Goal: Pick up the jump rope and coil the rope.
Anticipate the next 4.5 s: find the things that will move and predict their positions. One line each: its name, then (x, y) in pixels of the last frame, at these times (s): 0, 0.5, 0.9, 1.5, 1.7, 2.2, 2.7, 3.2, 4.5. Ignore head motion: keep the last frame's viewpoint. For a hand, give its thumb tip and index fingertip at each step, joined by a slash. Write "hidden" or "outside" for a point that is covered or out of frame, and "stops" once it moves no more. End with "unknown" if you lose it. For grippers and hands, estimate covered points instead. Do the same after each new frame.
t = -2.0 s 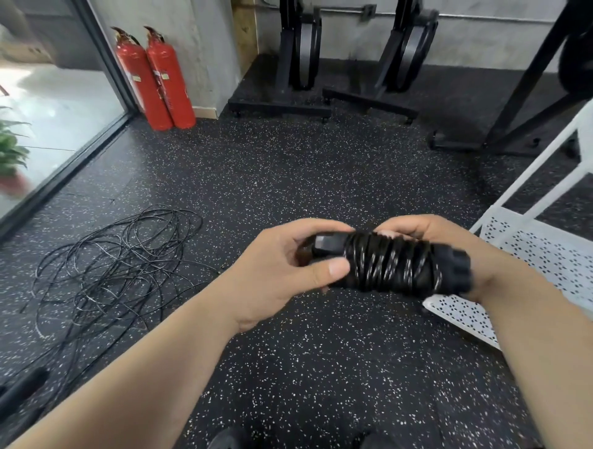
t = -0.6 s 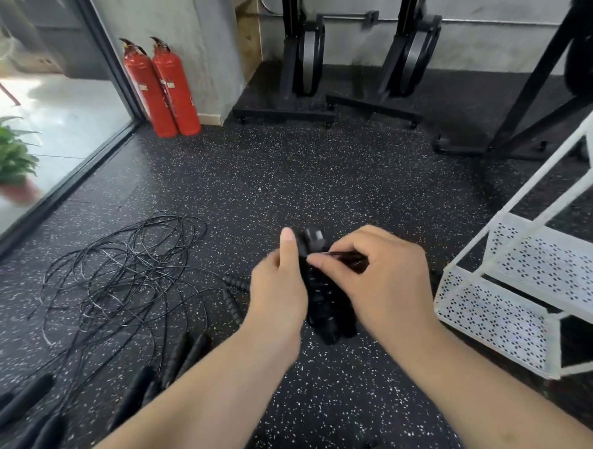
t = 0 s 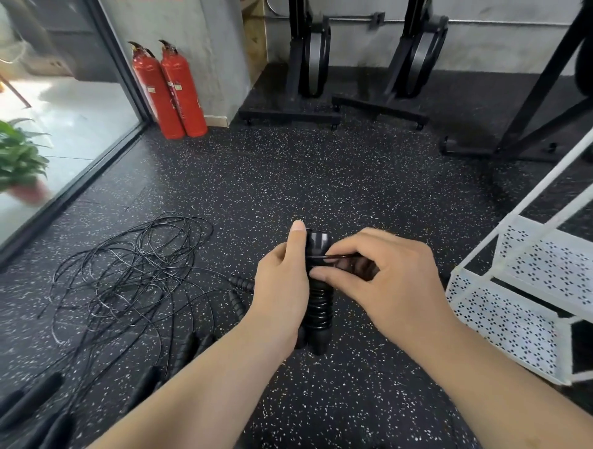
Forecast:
black jump rope: (318, 293) (330, 294) (340, 304) (317, 263) (317, 261) (321, 246) (310, 243) (315, 246) (323, 251)
left hand: (301, 217)/(332, 243) (330, 222)/(351, 248) (318, 228)/(363, 250) (301, 204)/(324, 230) (306, 217)/(324, 231) (315, 221)/(320, 220) (313, 228)/(308, 211) (319, 234)/(308, 213) (325, 244)/(320, 222)
right hand: (317, 271)/(328, 258) (329, 245)/(341, 243) (313, 250)/(343, 240) (351, 234)/(346, 225) (350, 236)/(351, 229) (349, 233)/(343, 217) (345, 238)/(334, 216) (338, 238)/(342, 226) (335, 252)/(339, 247)

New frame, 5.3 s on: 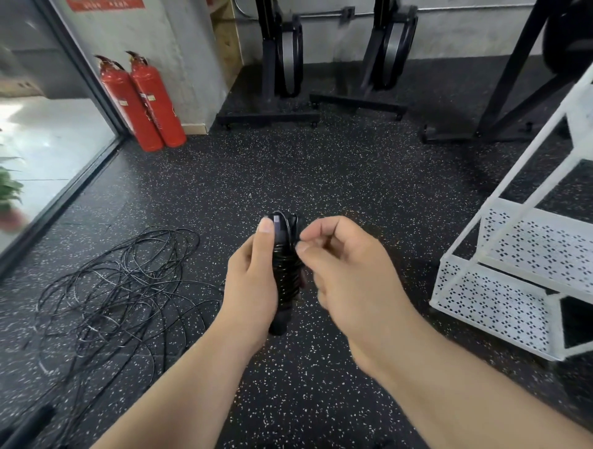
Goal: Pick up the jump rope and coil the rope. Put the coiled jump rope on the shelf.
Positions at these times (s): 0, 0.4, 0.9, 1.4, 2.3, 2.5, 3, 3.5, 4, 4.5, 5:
black jump rope: (285, 273) (320, 272) (411, 267) (582, 349) outside outside outside outside outside stops
left hand: (267, 219)/(297, 248) (303, 231)/(328, 233) (427, 250)/(404, 218) outside outside outside outside outside (411, 364)/(365, 296) (122, 433)/(112, 394) (120, 363)/(111, 343)
right hand: (303, 251)/(299, 243) (346, 226)/(330, 225) (457, 211)/(401, 238) outside outside outside outside outside (392, 298)/(423, 228) (137, 412)/(169, 352) (164, 359)/(184, 328)

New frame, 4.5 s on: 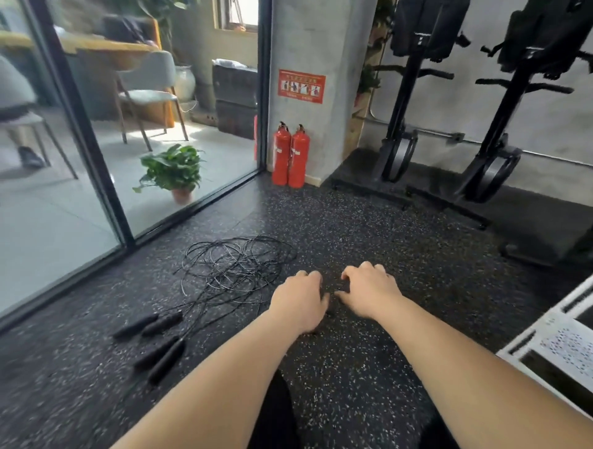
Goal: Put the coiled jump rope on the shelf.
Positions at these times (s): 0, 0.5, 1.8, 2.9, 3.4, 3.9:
black jump rope: (313, 309) (313, 309) (309, 305) (391, 251) (446, 281) (421, 256)
left hand: (328, 294)/(317, 282) (288, 285)/(279, 276) (286, 320)/(281, 310) (382, 262)/(381, 266) (442, 278)/(452, 284) (412, 254)/(422, 250)
right hand: (333, 291)/(344, 277) (309, 295)/(319, 286) (306, 324)/(314, 307) (389, 262)/(400, 251) (429, 291)/(451, 284) (434, 271)/(444, 250)

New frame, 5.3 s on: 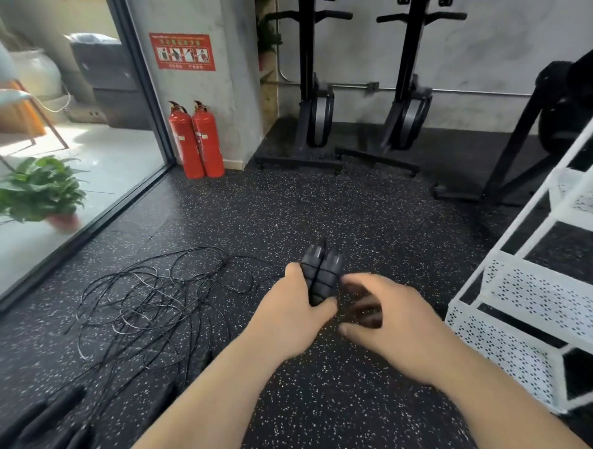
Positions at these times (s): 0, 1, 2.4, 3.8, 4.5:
black jump rope: (320, 276) (272, 247) (345, 295) (311, 266) (307, 266)
left hand: (335, 297)/(312, 282) (285, 264)/(274, 259) (374, 287)/(370, 281) (338, 257)/(338, 240) (339, 255)/(335, 235)
right hand: (336, 328)/(337, 269) (382, 253)/(374, 260) (369, 278)/(370, 295) (377, 257)/(375, 276) (377, 257)/(375, 274)

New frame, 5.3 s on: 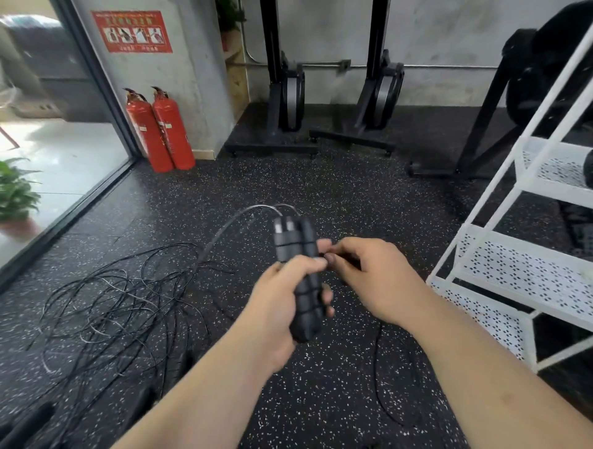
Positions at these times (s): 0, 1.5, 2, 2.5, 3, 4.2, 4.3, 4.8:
black jump rope: (300, 276) (277, 261) (294, 276) (281, 265) (301, 274) (253, 270) (247, 270) (255, 272)
left hand: (326, 267)/(330, 244) (300, 248)/(309, 233) (319, 264)/(329, 250) (297, 276)/(293, 268) (305, 287)/(300, 252) (281, 244)/(277, 251) (271, 251)/(269, 256) (265, 243)/(286, 247)
right hand: (327, 256)/(330, 268) (323, 263)/(327, 275) (319, 267)/(323, 279) (355, 241)/(358, 242) (372, 243)/(341, 213) (287, 274)/(271, 258) (283, 280)/(267, 259) (270, 296)/(270, 260)

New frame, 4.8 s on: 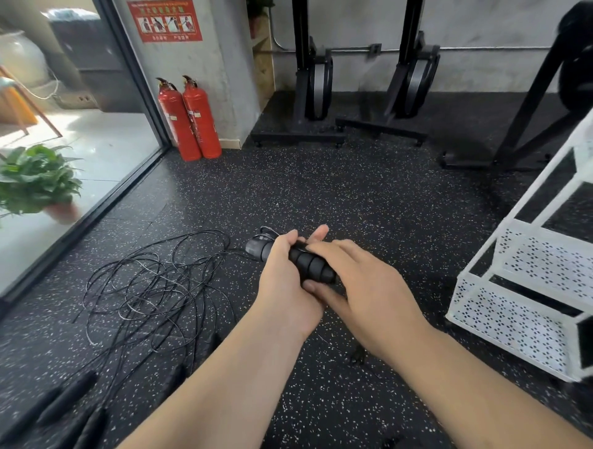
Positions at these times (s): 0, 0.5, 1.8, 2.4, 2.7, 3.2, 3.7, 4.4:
black jump rope: (291, 258) (358, 257) (349, 280) (322, 261) (311, 253) (334, 301) (392, 332) (307, 250)
left hand: (301, 230)/(320, 235) (351, 263)/(314, 213) (348, 300)/(331, 271) (323, 290)/(309, 273) (317, 281)/(304, 267) (321, 319)/(315, 290) (378, 346)/(377, 316) (308, 270)/(288, 257)
right hand: (308, 283)/(307, 247) (375, 244)/(380, 261) (356, 238)/(347, 278) (361, 262)/(347, 258) (348, 268)/(344, 263) (340, 290)/(349, 284) (382, 293)/(401, 293) (342, 289)/(340, 300)

